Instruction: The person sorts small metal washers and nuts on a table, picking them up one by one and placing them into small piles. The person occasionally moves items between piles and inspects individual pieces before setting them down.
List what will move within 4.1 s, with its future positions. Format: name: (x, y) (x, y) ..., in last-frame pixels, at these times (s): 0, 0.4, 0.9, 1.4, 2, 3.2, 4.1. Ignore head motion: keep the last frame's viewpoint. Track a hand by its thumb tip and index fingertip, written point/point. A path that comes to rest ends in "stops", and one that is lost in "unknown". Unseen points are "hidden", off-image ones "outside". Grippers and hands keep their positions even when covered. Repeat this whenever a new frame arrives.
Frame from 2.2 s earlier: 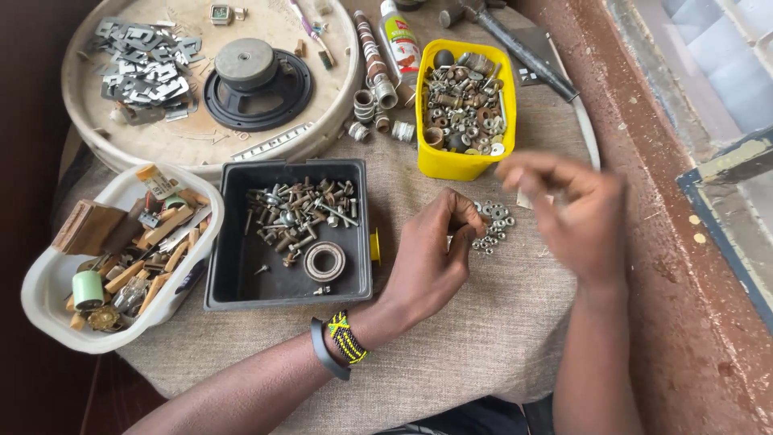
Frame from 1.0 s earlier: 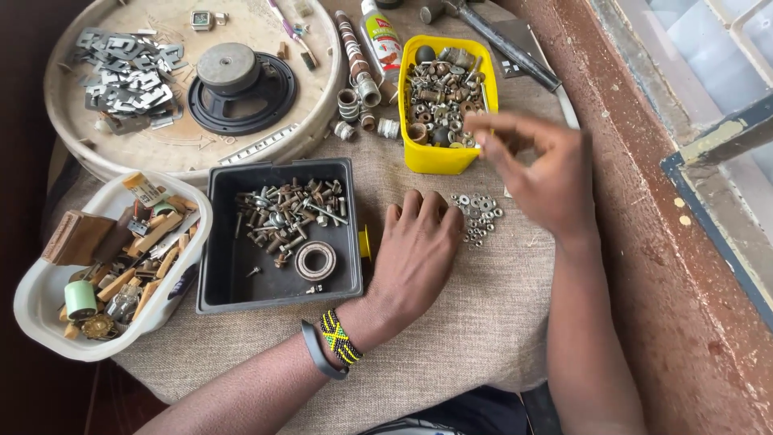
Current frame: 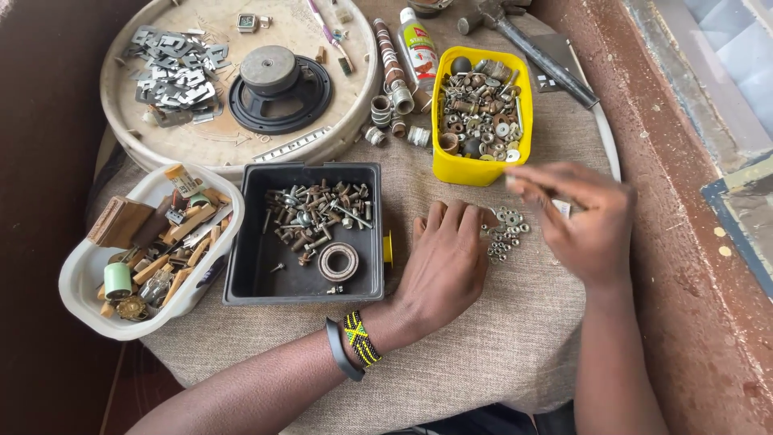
left hand: (482, 245)/(491, 223) (483, 246)/(485, 237) (490, 233)/(493, 228) (479, 233)/(494, 218) (485, 226)/(484, 213) (469, 214)/(471, 207) (495, 230)/(490, 210)
right hand: (520, 179)/(512, 166) (521, 197)/(516, 179) (523, 226)/(515, 217) (509, 222)/(510, 200) (497, 211)/(492, 195) (478, 269)/(476, 254) (515, 185)/(512, 181)

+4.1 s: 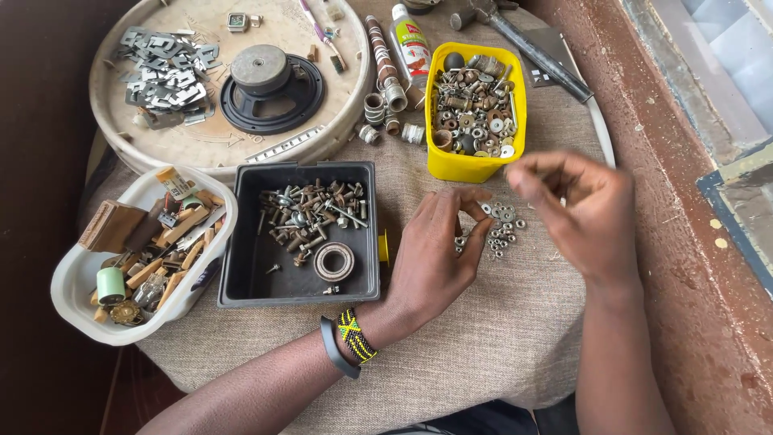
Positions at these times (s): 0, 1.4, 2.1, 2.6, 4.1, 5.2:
small silver nut: hidden (515, 241) (506, 187) hidden hidden hidden
left hand: (490, 225)/(485, 205) (486, 238)/(503, 230) (490, 240)/(495, 230) (501, 235)/(492, 227) (488, 264)/(502, 257) (499, 228)/(494, 217)
right hand: (510, 179)/(507, 175) (513, 245)/(521, 233) (516, 198)/(510, 183) (521, 182)/(519, 175) (520, 134)/(514, 120) (520, 239)/(513, 223)

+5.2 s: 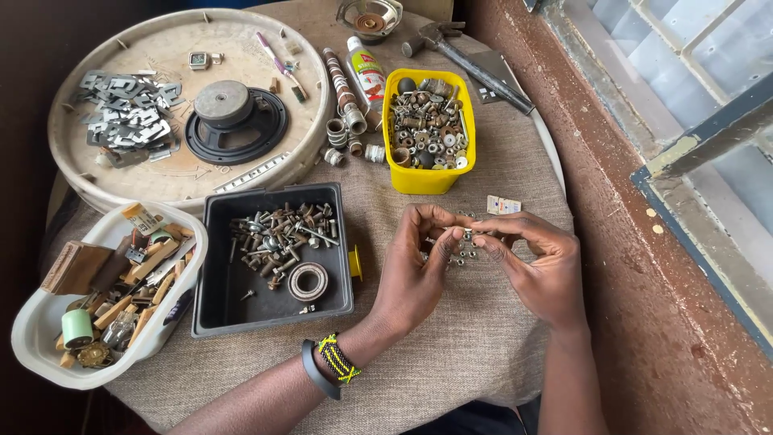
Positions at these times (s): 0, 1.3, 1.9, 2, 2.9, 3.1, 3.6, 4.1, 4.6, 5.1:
left hand: (457, 231)/(452, 222) (462, 242)/(469, 238) (464, 243)/(470, 238) (461, 243)/(469, 238) (463, 250)/(466, 241) (464, 242)/(464, 239) (467, 248)/(485, 242) (453, 264)/(470, 243) (452, 263)/(458, 261) (460, 265)/(469, 256)
right hand: (476, 239)/(468, 226) (478, 255)/(470, 244) (483, 255)/(471, 242) (486, 251)/(473, 235) (481, 151)/(475, 123) (479, 222)/(465, 211) (490, 244)/(480, 234) (480, 137)/(479, 122) (498, 236)/(492, 221) (496, 263)/(493, 252)

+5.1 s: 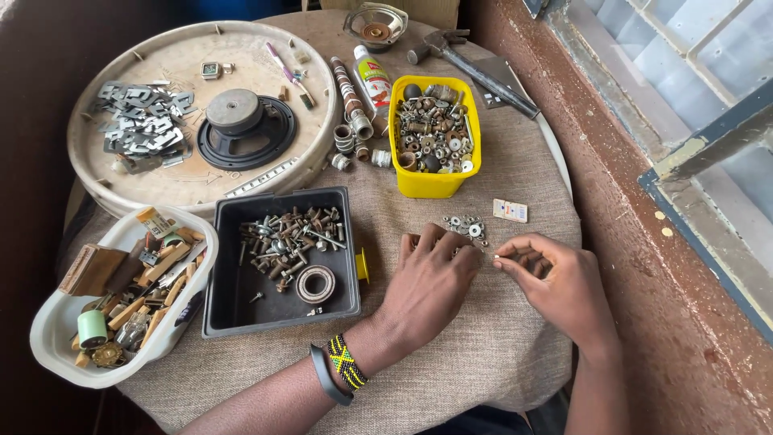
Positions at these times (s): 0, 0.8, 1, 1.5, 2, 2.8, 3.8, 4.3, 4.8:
small silver nut: hidden hidden hidden (490, 250) (508, 242) hidden hidden hidden hidden
small silver nut: hidden hidden hidden hidden hidden hidden (487, 255) (496, 208) hidden
left hand: (463, 268)/(473, 258) (465, 269)/(474, 259) (465, 265)/(469, 259) (484, 259)/(482, 254) (463, 271)/(483, 259) (453, 271)/(466, 264) (481, 255)/(490, 249) (459, 263)/(484, 237) (452, 274)/(476, 251)
right hand: (499, 265)/(497, 254) (465, 186)/(466, 159) (481, 237)/(476, 220) (496, 267)/(491, 251) (505, 249)/(507, 237) (490, 187)/(480, 166) (490, 263)/(485, 249) (501, 221)/(497, 203) (494, 218)/(489, 202)

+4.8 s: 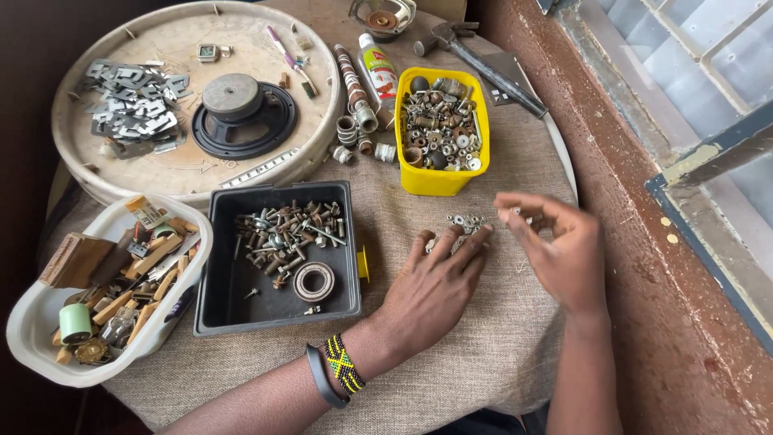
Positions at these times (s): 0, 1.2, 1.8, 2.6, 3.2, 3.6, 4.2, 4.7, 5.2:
left hand: (458, 276)/(484, 253) (461, 270)/(470, 238) (450, 272)/(468, 237) (450, 266)/(463, 254) (454, 262)/(466, 250) (456, 234)/(447, 233) (442, 275)/(456, 268) (441, 258)/(451, 242) (477, 249)/(468, 248)
right hand: (505, 220)/(500, 203) (533, 209)/(530, 202) (564, 265)/(562, 258) (552, 267)/(552, 257) (561, 172)/(564, 168) (480, 240)/(479, 226) (494, 204)/(488, 196) (482, 239)/(480, 227) (488, 250)/(484, 242)

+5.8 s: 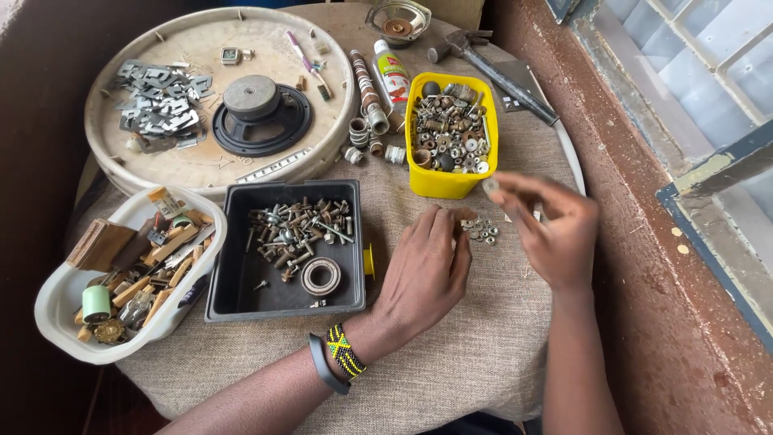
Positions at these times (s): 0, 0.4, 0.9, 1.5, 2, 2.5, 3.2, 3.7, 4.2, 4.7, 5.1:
small dull metal washer: hidden (464, 259) (464, 259) (473, 257) (481, 255) (498, 256) hidden hidden hidden hidden hidden
left hand: (464, 237)/(473, 221) (448, 260)/(464, 238) (440, 259)/(453, 245) (459, 258)/(467, 243) (477, 255)/(476, 250) (485, 255)/(475, 249) (461, 267)/(472, 247) (452, 266)/(464, 259) (447, 255)/(474, 240) (456, 256)/(470, 250) (455, 267)/(473, 262)
right hand: (493, 195)/(491, 180) (500, 215)/(494, 205) (493, 240)/(495, 234) (490, 241)/(496, 226) (489, 257)/(494, 227) (490, 264)/(493, 246) (478, 186)/(473, 175) (489, 229)/(485, 211) (491, 230)/(490, 214) (489, 234)/(481, 220) (473, 160)/(483, 126)

